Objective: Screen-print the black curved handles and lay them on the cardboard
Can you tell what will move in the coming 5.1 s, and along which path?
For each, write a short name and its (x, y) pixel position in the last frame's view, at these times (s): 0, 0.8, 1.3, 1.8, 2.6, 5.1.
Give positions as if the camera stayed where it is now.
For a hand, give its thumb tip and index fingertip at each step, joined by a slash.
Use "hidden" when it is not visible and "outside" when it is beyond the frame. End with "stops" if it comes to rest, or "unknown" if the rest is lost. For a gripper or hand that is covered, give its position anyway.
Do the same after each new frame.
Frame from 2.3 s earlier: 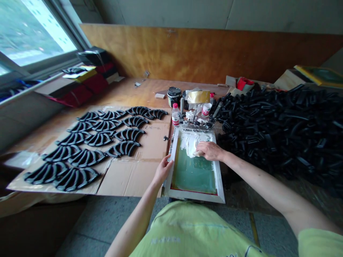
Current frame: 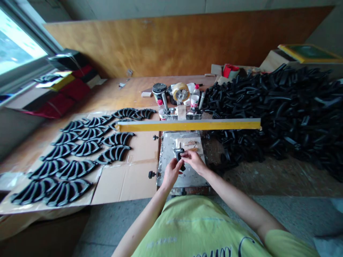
white wiping cloth: hidden hidden (204, 114) (206, 143) (174, 164) hidden
black curved handle: (180, 156) hidden hidden (171, 169) (170, 174) (171, 171)
right hand: (182, 158)/(182, 155) (200, 116)/(199, 115) (202, 112)/(203, 112) (206, 144)/(205, 140) (180, 170)/(171, 169) unknown

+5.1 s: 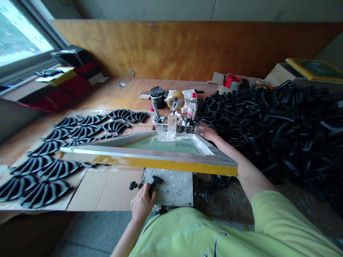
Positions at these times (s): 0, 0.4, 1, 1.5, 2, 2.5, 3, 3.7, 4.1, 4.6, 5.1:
aluminium screen-printing frame with green mesh: (161, 148) (161, 148) (161, 148) (161, 148) (162, 163) (171, 172) (172, 172) (172, 175) (183, 133) (171, 133) (171, 133)
small wooden squeegee: (172, 124) (172, 124) (172, 124) (172, 124) (172, 124) (172, 140) (172, 160) (170, 133) (171, 122) stops
black curved handle: hidden hidden (252, 143) (173, 160) hidden hidden hidden hidden (172, 160) (120, 181) (127, 191)
left hand: (152, 190)/(151, 189) (154, 188)/(152, 189) (190, 182)/(189, 178) (147, 172)/(150, 171) (111, 149)/(131, 147) (145, 173)/(147, 164) (145, 173)/(147, 166) (131, 169)/(139, 162) (128, 148)/(142, 145) (128, 182)/(127, 191) (128, 181)/(125, 189)

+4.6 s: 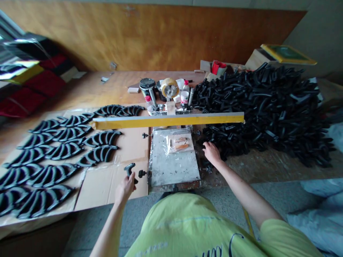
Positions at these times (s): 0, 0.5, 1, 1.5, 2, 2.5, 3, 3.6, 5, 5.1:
aluminium screen-printing frame with green mesh: (170, 120) (170, 120) (177, 119) (178, 138) (178, 155) (177, 156) (177, 121) stops
small wooden squeegee: (171, 109) (171, 109) (171, 109) (171, 109) (175, 144) (173, 131) (172, 109) stops
black curved handle: (130, 171) (138, 178) stops
black curved handle: hidden (207, 163) (175, 143) hidden hidden hidden (178, 142) (167, 157) (130, 162) (130, 162)
left hand: (137, 171)/(137, 180) (136, 171)/(135, 178) (121, 120)/(136, 128) unknown
right hand: (203, 149)/(201, 147) (212, 162)/(206, 161) (178, 146)/(174, 144) (189, 125)/(187, 117) (179, 144)/(176, 146) (173, 135)/(169, 130) (185, 139)/(185, 134) (174, 161)/(172, 163) (206, 148)/(203, 145) (206, 148)/(203, 145)

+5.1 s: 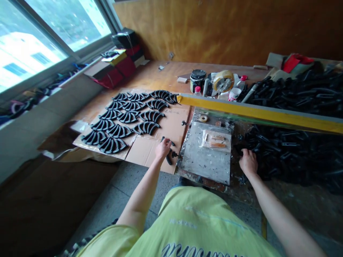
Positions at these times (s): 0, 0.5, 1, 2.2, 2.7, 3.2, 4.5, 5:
white wiping cloth: hidden hidden hidden hidden (233, 110) (253, 115) (201, 162) (206, 164)
black curved handle: (167, 141) (159, 137) (161, 156) hidden hidden (180, 159) (191, 162) (193, 162)
black curved handle: hidden hidden (244, 150) hidden hidden (258, 113) (216, 139) (216, 139)
left hand: (171, 142)/(169, 141) (160, 139)/(158, 141) (162, 159)/(160, 162) unknown
right hand: (244, 156)/(242, 152) (243, 157)/(242, 151) (241, 150)/(240, 145) (251, 129)/(245, 127) (232, 109)/(232, 107) (257, 114)/(261, 109) (196, 161)/(200, 158) (203, 164)/(203, 160)

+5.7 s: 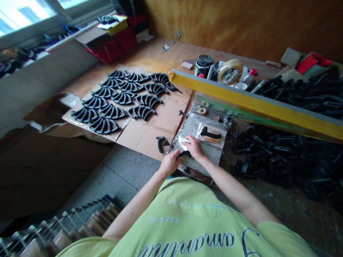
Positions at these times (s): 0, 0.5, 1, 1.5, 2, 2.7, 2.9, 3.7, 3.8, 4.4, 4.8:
aluminium screen-printing frame with green mesh: (236, 104) (236, 104) (236, 104) (236, 104) (236, 104) (242, 112) (213, 144) (205, 146) (205, 145) (209, 146) (236, 113)
small wooden squeegee: (222, 99) (222, 99) (222, 99) (222, 99) (222, 99) (222, 99) (222, 99) (210, 129) (211, 131) (222, 104) (228, 94)
white wiping cloth: (183, 143) (183, 148) (184, 144) (234, 135) (242, 115) hidden hidden hidden hidden hidden hidden
black curved handle: (183, 153) (178, 155) (178, 155) (197, 153) (221, 158) hidden hidden hidden hidden hidden hidden
left hand: (181, 158)/(180, 157) (180, 158)/(181, 155) (181, 157)/(179, 158) (195, 158)/(190, 160) (221, 161)/(216, 162) (181, 86)/(190, 94) (181, 123)/(183, 126) (182, 138)/(180, 132) (182, 138)/(180, 132) (181, 129)/(182, 125) (185, 91)/(189, 93)
right hand: (184, 143)/(186, 142) (185, 153)/(185, 146) (184, 147)/(186, 142) (232, 137)/(234, 137) (244, 125)/(243, 117) (264, 126)/(259, 130) (242, 116)/(244, 109) (212, 134)/(208, 135) (211, 137)/(208, 138) (220, 110)/(223, 97) (223, 134)/(225, 129)

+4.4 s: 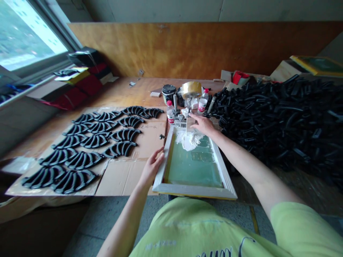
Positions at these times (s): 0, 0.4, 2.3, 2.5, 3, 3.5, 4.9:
aluminium screen-printing frame with green mesh: (193, 161) (201, 129) (191, 159) (191, 160) (192, 160) (193, 159) (196, 125)
small wooden squeegee: (191, 123) (191, 115) (191, 115) (191, 128) (190, 142) (193, 120) (193, 120)
black curved handle: hidden (193, 148) (142, 177) stops
left hand: (165, 154)/(165, 149) (157, 123)/(162, 122) (164, 156)/(166, 151) (169, 161)/(165, 154) (168, 161)/(167, 155) (161, 151)/(164, 149) (138, 177)/(136, 185)
right hand: (193, 125)/(191, 115) (203, 143)/(203, 139) (211, 131)/(211, 125) (194, 130)/(192, 121) (193, 145)/(192, 146) (196, 122)/(195, 110) (236, 146)/(234, 142)

